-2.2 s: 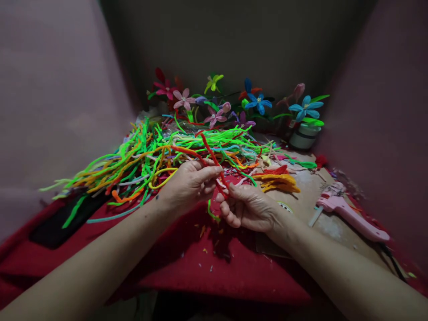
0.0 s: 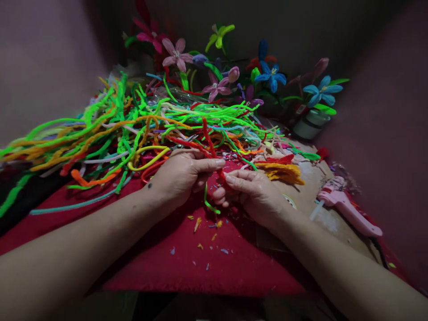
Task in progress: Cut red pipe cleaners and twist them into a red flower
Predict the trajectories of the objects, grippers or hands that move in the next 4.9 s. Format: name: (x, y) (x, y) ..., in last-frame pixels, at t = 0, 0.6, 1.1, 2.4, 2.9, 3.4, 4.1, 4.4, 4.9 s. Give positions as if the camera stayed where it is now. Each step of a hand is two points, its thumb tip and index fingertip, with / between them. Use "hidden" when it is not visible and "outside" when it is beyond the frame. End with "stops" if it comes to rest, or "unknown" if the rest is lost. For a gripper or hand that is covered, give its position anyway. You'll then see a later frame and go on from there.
red pipe cleaner piece: (214, 158) (220, 163) (212, 173) (221, 177) (224, 187) (227, 177) (235, 178) (226, 189) (228, 189)
left hand: (228, 161)/(210, 174) (232, 166)/(222, 185) (227, 177)/(232, 174) (231, 178)/(224, 183) (234, 182)/(223, 193) (224, 170)/(222, 173) (223, 169)/(217, 176) (222, 174)/(217, 183) (225, 178)/(220, 183)
right hand: (225, 178)/(223, 185) (225, 179)/(226, 186) (228, 180)/(232, 189) (238, 185)/(235, 196) (233, 190)/(231, 199) (226, 181)/(225, 188) (235, 171)/(227, 178) (225, 183)/(217, 191) (221, 188)/(220, 198)

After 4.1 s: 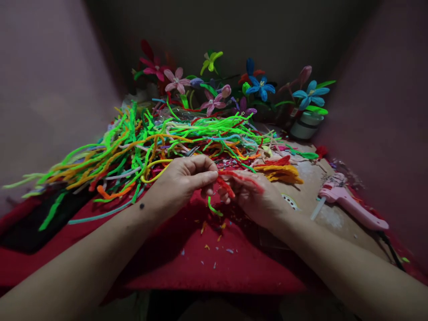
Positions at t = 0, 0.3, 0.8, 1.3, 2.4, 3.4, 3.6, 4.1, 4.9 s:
red pipe cleaner piece: (231, 181) (225, 192) (227, 191) (224, 200) (223, 189) (235, 177) (237, 175) (232, 176) (227, 177)
left hand: (220, 174)/(216, 180) (220, 179)/(216, 187) (223, 182)/(219, 187) (223, 177)/(221, 181) (227, 182)/(224, 193) (225, 194)/(233, 196) (231, 190)/(235, 194) (226, 184)/(230, 185) (223, 187)/(223, 192)
right hand: (231, 175)/(224, 182) (223, 186)/(217, 194) (220, 191)/(220, 201) (219, 192)/(218, 200) (216, 197)/(220, 209) (231, 178)/(233, 179) (231, 178)/(234, 179) (228, 184)/(230, 186) (224, 185)/(227, 187)

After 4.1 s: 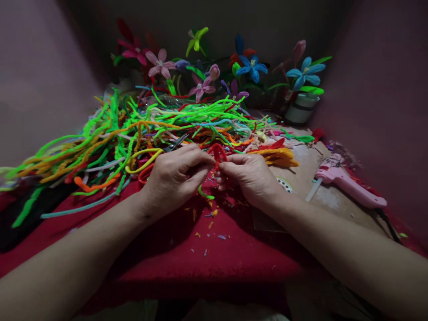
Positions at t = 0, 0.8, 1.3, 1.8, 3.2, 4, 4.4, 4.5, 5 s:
left hand: (213, 167)/(218, 168) (211, 172)/(212, 178) (210, 178)/(209, 180) (212, 162)/(215, 169) (214, 170)/(212, 150) (216, 171)/(206, 170) (222, 181)/(216, 178) (220, 177)/(217, 170) (216, 174)/(217, 169)
right hand: (217, 168)/(219, 171) (212, 169)/(215, 172) (213, 176)/(216, 177) (216, 166)/(218, 165) (214, 166)/(216, 165) (214, 172)/(208, 168) (213, 169)/(209, 170) (214, 166)/(211, 167) (215, 167)/(213, 168)

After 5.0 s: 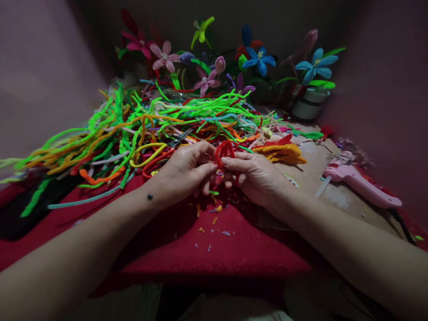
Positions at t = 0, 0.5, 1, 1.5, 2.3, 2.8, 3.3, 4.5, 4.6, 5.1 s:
red pipe cleaner piece: (225, 154) (225, 157) (226, 156) (228, 155) (222, 143) (226, 141) (225, 147) (229, 153) (228, 154) (223, 158)
left hand: (221, 169)/(222, 164) (217, 180)/(217, 183) (225, 176)/(221, 172) (229, 165)/(223, 178) (215, 152)/(214, 156) (218, 159)/(218, 164) (218, 164)/(217, 173) (214, 168)/(210, 173) (212, 161)/(208, 166) (224, 167)/(217, 175)
right hand: (220, 162)/(218, 163) (222, 165)/(224, 167) (221, 160)/(223, 164) (223, 152)/(226, 159) (219, 157)/(222, 160) (229, 145)/(236, 152) (219, 155)/(225, 164) (225, 151)/(228, 156) (223, 152)/(229, 158) (226, 149)/(226, 159)

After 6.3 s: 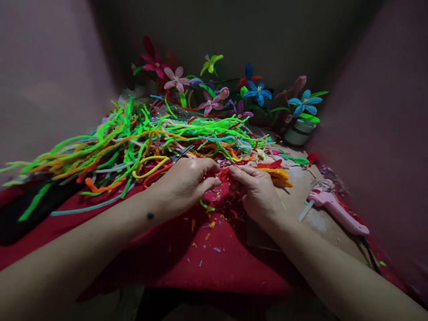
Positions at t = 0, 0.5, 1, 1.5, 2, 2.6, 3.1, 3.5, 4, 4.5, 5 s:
red pipe cleaner piece: (224, 174) (224, 175) (224, 182) (223, 174) (213, 177) (214, 181) (217, 175) (226, 167) (223, 170) stops
left hand: (221, 180)/(221, 181) (223, 188)/(218, 190) (226, 191)/(216, 200) (221, 173)/(222, 170) (217, 168)/(216, 175) (223, 173)/(222, 179) (221, 169)/(217, 173) (215, 180)/(214, 187) (218, 177)/(216, 179) (214, 178)/(216, 182) (219, 180)/(213, 182)
right hand: (230, 168)/(231, 177) (228, 170)/(231, 180) (227, 170)/(231, 179) (216, 178)/(218, 191) (209, 185)/(215, 198) (209, 186)/(215, 199) (214, 182)/(218, 192) (220, 175)/(225, 187) (220, 178)/(223, 185) (219, 180)/(224, 179) (220, 181)/(225, 173)

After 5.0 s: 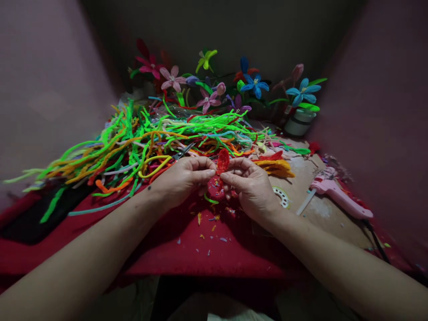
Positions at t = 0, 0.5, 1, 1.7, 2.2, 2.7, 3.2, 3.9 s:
red pipe cleaner piece: (222, 162) (222, 162) (221, 163) (218, 168) (221, 169) (215, 166) (218, 174) (217, 177)
left hand: (221, 174)/(215, 175) (219, 172)/(217, 176) (220, 173)/(219, 177) (230, 172)/(221, 174) (228, 174)/(223, 177) (223, 171)/(219, 174) (223, 166)/(222, 171) (217, 172)/(215, 177)
right hand: (221, 174)/(226, 166) (221, 174)/(216, 171) (220, 175)/(221, 172) (220, 176)/(222, 178) (220, 183)/(226, 179) (219, 176)/(220, 178) (217, 176)/(217, 182) (213, 182)/(217, 186)

